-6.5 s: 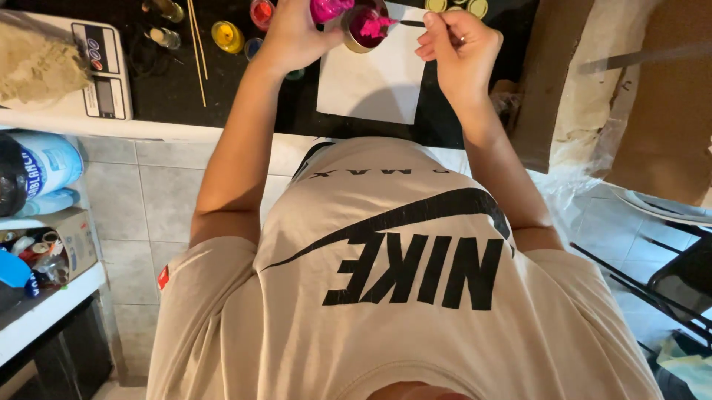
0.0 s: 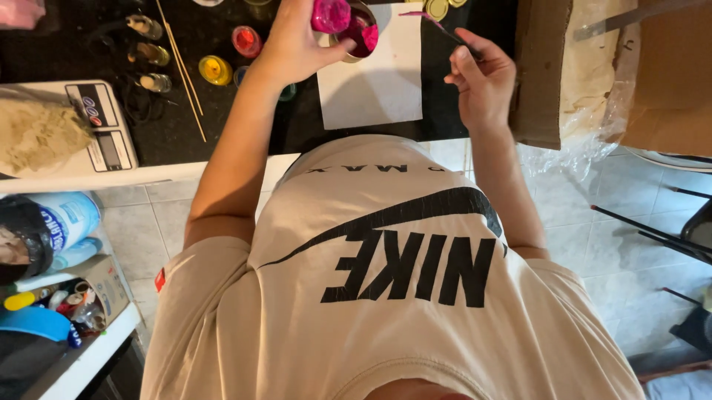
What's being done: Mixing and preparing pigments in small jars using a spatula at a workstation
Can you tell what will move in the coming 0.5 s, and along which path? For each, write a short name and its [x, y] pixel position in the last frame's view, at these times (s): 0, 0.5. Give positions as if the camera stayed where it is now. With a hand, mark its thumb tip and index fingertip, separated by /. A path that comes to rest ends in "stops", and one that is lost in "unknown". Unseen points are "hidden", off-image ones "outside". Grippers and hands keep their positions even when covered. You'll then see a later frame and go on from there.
black-handled metal spatula: [445, 31] [413, 48]
left hand: [351, 42]/[332, 0] [351, 52]/[353, 11]
right hand: [458, 50]/[460, 33] [436, 60]/[433, 54]

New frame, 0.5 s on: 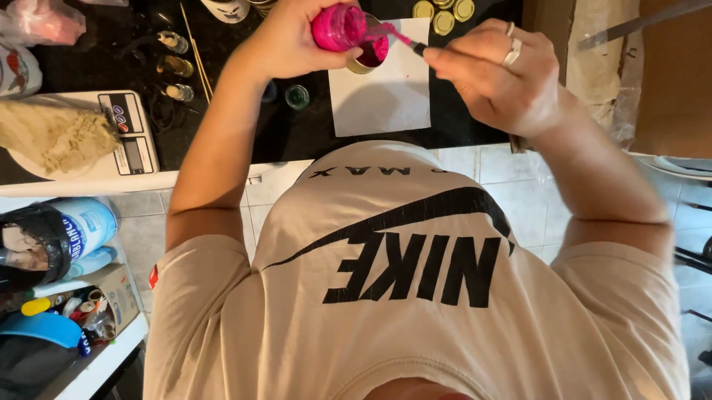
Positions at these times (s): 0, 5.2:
right hand: [435, 56]/[432, 50] [451, 56]/[441, 43]

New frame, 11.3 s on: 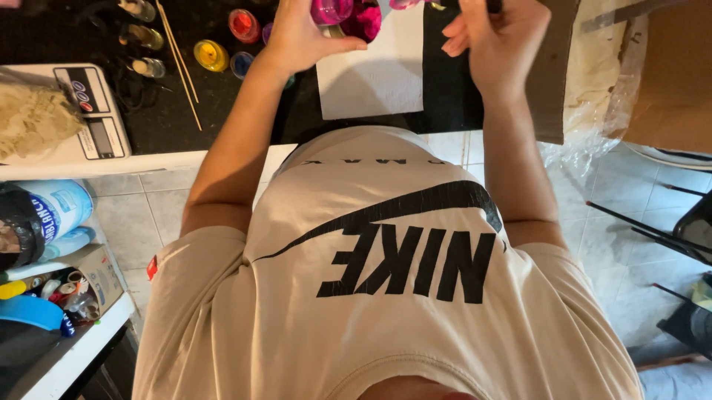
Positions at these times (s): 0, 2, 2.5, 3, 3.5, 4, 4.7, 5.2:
small glass jar of magenta pigment: [330, 10] hidden hidden [392, 9] [411, 3] [409, 5] outside outside
black-handled metal spatula: [434, 4] outside outside [445, 2] hidden hidden outside outside
right hand: outside/[453, 21] outside/[552, 40] outside/[547, 15] outside outside/[488, 32] outside/[496, 36] outside/[536, 18] outside

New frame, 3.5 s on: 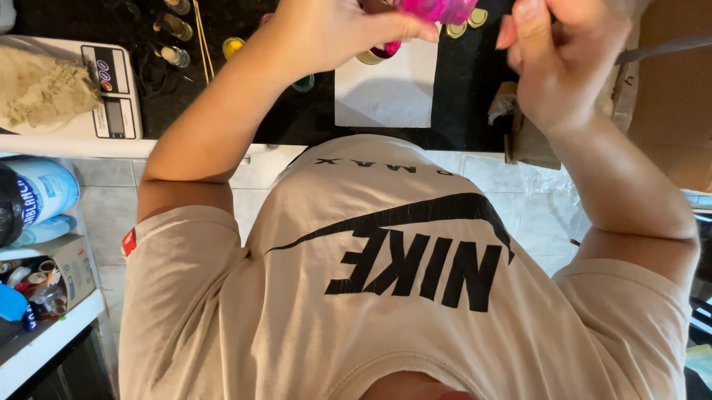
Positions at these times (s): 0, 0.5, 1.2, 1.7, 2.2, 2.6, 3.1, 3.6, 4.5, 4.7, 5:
small glass jar of magenta pigment: [436, 9] [433, 11] [416, 3] outside outside outside outside outside outside outside [338, 18]
black-handled metal spatula: hidden hidden [478, 2] outside outside outside outside [468, 3] outside [456, 6] [434, 36]
left hand: [436, 33]/[394, 25] [425, 33]/[403, 23] [412, 16]/[351, 24] [402, 27]/outside [412, 25]/outside [429, 20]/outside [422, 14]/outside [403, 53]/outside outside [350, 32]/[364, 0] [375, 50]/[356, 21]
right hand: outside/[502, 44] outside/[508, 48] outside/[545, 35] outside outside outside outside [509, 4]/outside outside unknown

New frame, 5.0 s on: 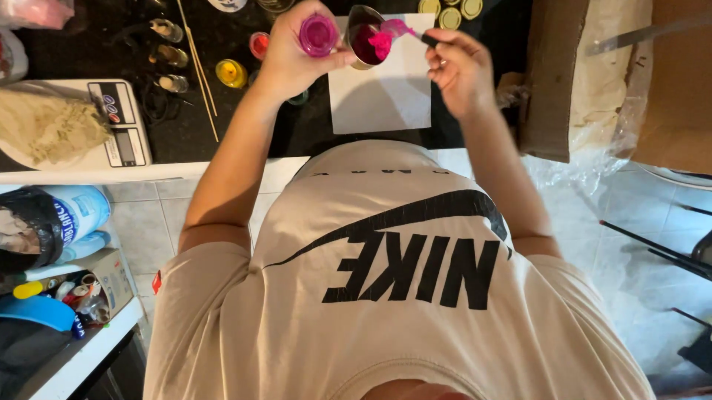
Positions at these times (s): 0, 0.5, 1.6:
small glass jar of magenta pigment: [318, 36] [344, 33] [341, 32]
black-handled metal spatula: [423, 38] [401, 55] [392, 50]
right hand: [435, 48]/[430, 34] [410, 62]/[406, 52] [396, 60]/[396, 51]

